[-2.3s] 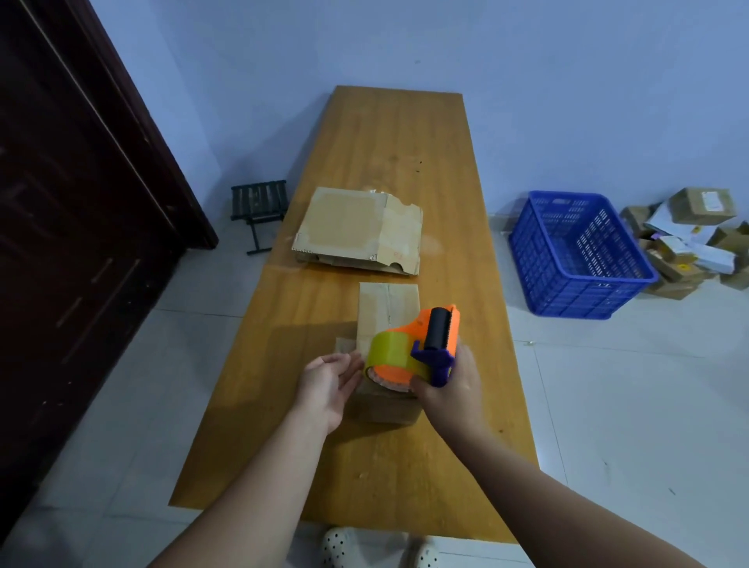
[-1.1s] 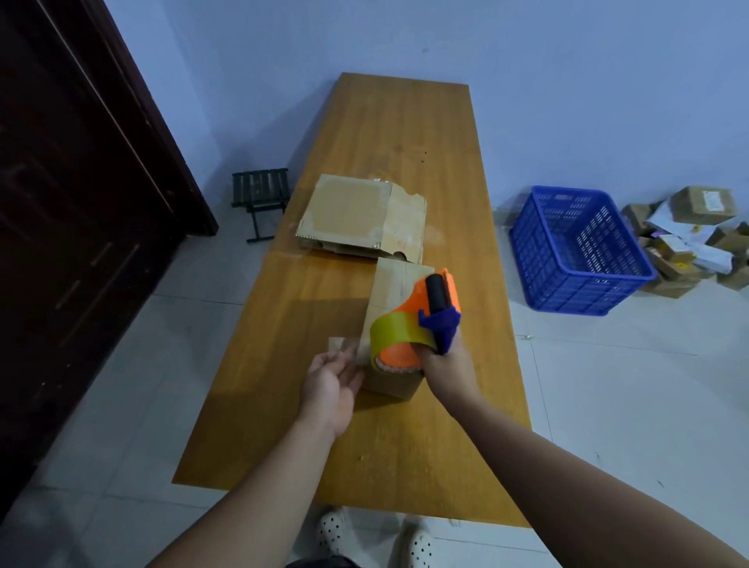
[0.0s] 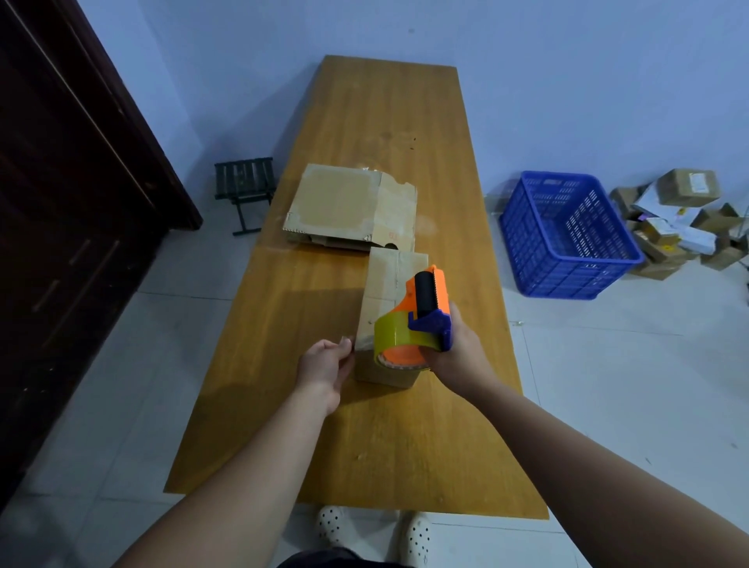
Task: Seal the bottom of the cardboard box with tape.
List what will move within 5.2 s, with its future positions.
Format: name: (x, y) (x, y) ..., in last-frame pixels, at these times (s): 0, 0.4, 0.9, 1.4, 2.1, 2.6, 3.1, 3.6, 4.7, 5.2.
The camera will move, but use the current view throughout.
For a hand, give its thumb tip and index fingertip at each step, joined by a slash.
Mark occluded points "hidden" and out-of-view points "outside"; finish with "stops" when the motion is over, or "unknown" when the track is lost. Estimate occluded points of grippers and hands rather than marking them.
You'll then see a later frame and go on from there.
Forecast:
orange and blue tape dispenser: (415, 320) (416, 327) (417, 326) (418, 325) (411, 327) (439, 336) (484, 338) (474, 345) (482, 333) (470, 351)
brown cardboard box: (390, 314) (390, 313) (392, 313) (389, 312) (393, 308) (393, 310) (397, 310) (401, 308) (401, 299) (399, 299)
left hand: (350, 344)/(351, 348) (351, 347)/(350, 352) (358, 343)/(357, 359) (356, 378)/(349, 339) (387, 377)/(378, 313) (381, 383)/(375, 310) (379, 383)/(377, 312) (421, 384)/(416, 326) (439, 322)/(444, 304) (435, 322)/(444, 305)
right hand: (411, 341)/(422, 308) (421, 342)/(423, 317) (418, 341)/(423, 314) (423, 339)/(427, 318) (413, 350)/(418, 313) (447, 358)/(451, 316) (499, 349)/(494, 325) (480, 354)/(479, 315) (492, 344)/(490, 317) (489, 354)/(483, 328)

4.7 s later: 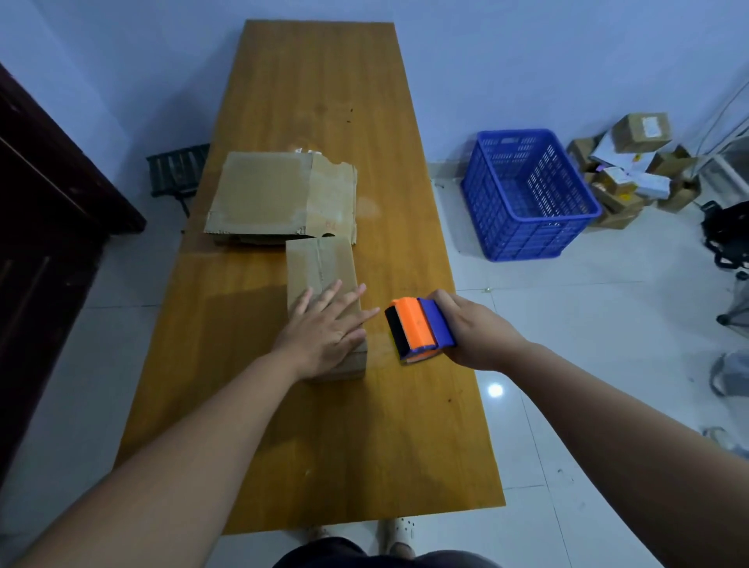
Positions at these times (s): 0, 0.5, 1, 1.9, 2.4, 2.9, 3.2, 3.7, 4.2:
orange and blue tape dispenser: (420, 328) (414, 344) (429, 336) (411, 336) (424, 332) (420, 337) (417, 340) (405, 342) (428, 318)
right hand: (431, 339)/(427, 310) (434, 346)/(425, 319) (447, 344)/(444, 322) (382, 318)/(405, 314) (383, 347)/(405, 331) (386, 354)/(392, 336) (386, 349)/(390, 329) (386, 345)/(390, 325) (389, 313)/(402, 282)

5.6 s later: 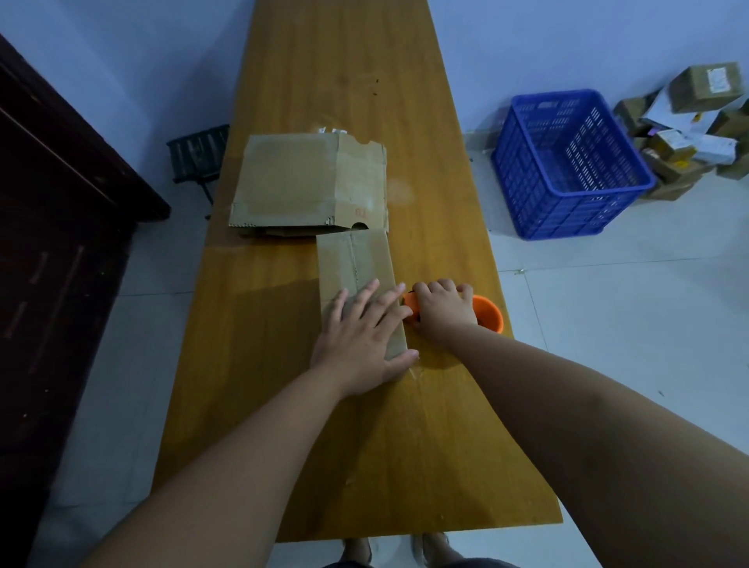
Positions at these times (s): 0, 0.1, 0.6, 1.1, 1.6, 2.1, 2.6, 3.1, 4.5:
orange and blue tape dispenser: (468, 314) (469, 313) (465, 312) (470, 313) (448, 321) (451, 339) stops
left hand: (417, 347)/(411, 305) (418, 346)/(412, 305) (416, 346)/(411, 304) (415, 347)/(411, 306) (415, 348)/(411, 296) (409, 306)/(404, 264) (309, 381)/(332, 349) (324, 379)/(334, 352) (345, 367)/(352, 327)
right hand: (408, 311)/(415, 286) (405, 312)/(411, 288) (399, 304)/(402, 283) (404, 281)/(404, 255) (459, 324)/(468, 303) (417, 352)/(404, 327) (422, 364)/(386, 346) (412, 364)/(388, 340) (383, 369)/(378, 332)

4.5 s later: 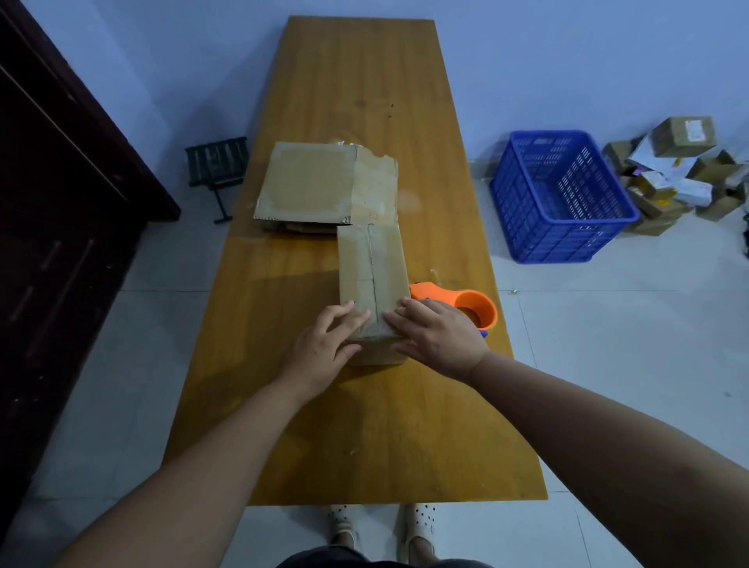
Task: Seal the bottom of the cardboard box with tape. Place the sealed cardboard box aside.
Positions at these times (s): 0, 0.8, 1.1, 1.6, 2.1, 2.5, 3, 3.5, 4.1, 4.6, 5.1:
brown cardboard box: (373, 294) (373, 293) (373, 293) (372, 293) (355, 302) (342, 310) (320, 254) (322, 248) (382, 202) (437, 176) (456, 177)
left hand: (359, 340)/(367, 306) (365, 354)/(374, 306) (374, 337)/(371, 293) (358, 355)/(369, 307) (364, 300)/(310, 287) (370, 336)/(295, 281) (291, 329)/(298, 286) (222, 201)/(229, 207) (293, 215)/(300, 163) (400, 171)/(368, 151) (404, 156)/(398, 156)
right hand: (394, 342)/(389, 313) (392, 341)/(387, 308) (387, 339)/(385, 311) (393, 343)/(387, 310) (372, 334)/(392, 294) (381, 370)/(371, 328) (365, 297)/(363, 286) (355, 313)/(363, 263) (410, 214)/(428, 167) (472, 178)/(478, 143) (494, 179)/(488, 142)

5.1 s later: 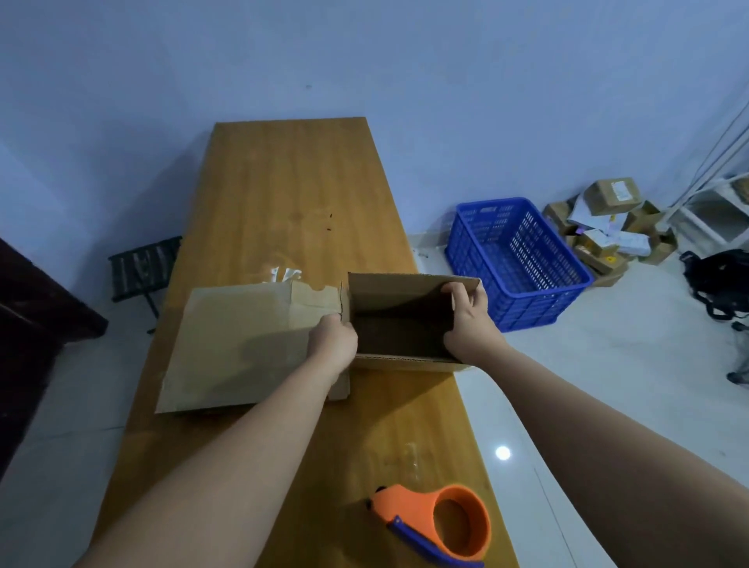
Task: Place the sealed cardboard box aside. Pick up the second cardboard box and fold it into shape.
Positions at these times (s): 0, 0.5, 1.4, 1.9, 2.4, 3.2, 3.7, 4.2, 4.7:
brown cardboard box: (410, 322) (383, 308) (392, 309) stops
brown cardboard box: (249, 344) (249, 344) (249, 344) (238, 339) (188, 374) outside outside outside outside
left hand: (344, 321)/(337, 312) (314, 310)/(306, 289) (262, 303)/(248, 287) (162, 380)/(144, 384) (81, 468)/(75, 443) outside outside outside outside
right hand: (454, 333)/(440, 288) (445, 285)/(420, 255) (295, 305)/(288, 303) (281, 376)/(298, 363) (278, 360)/(302, 342) outside outside outside outside

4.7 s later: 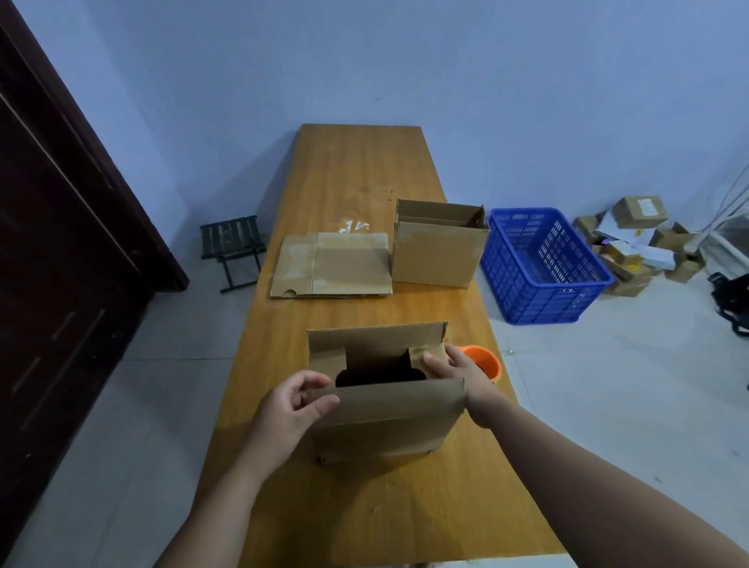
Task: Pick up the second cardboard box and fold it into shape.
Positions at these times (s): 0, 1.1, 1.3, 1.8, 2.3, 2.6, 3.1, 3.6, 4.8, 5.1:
brown cardboard box: (383, 392) (380, 396) (372, 385) (371, 355) (376, 355) (385, 361) (362, 382) (370, 407) stops
left hand: (337, 398)/(333, 381) (328, 374)/(308, 335) (315, 360)/(302, 324) (311, 343)/(284, 293) (312, 386)/(319, 388) (305, 384)/(330, 385) (301, 411)/(319, 404) (299, 371)/(319, 392) (312, 401)/(317, 367) (330, 407)/(309, 375)
right hand: (423, 354)/(433, 342) (424, 367)/(428, 376) (422, 361)/(419, 355) (427, 334)/(415, 362) (423, 361)/(431, 335) (425, 382)/(450, 324) (398, 440)/(425, 340) (418, 466)/(435, 364) (410, 409)/(416, 376) (408, 414)/(440, 354)

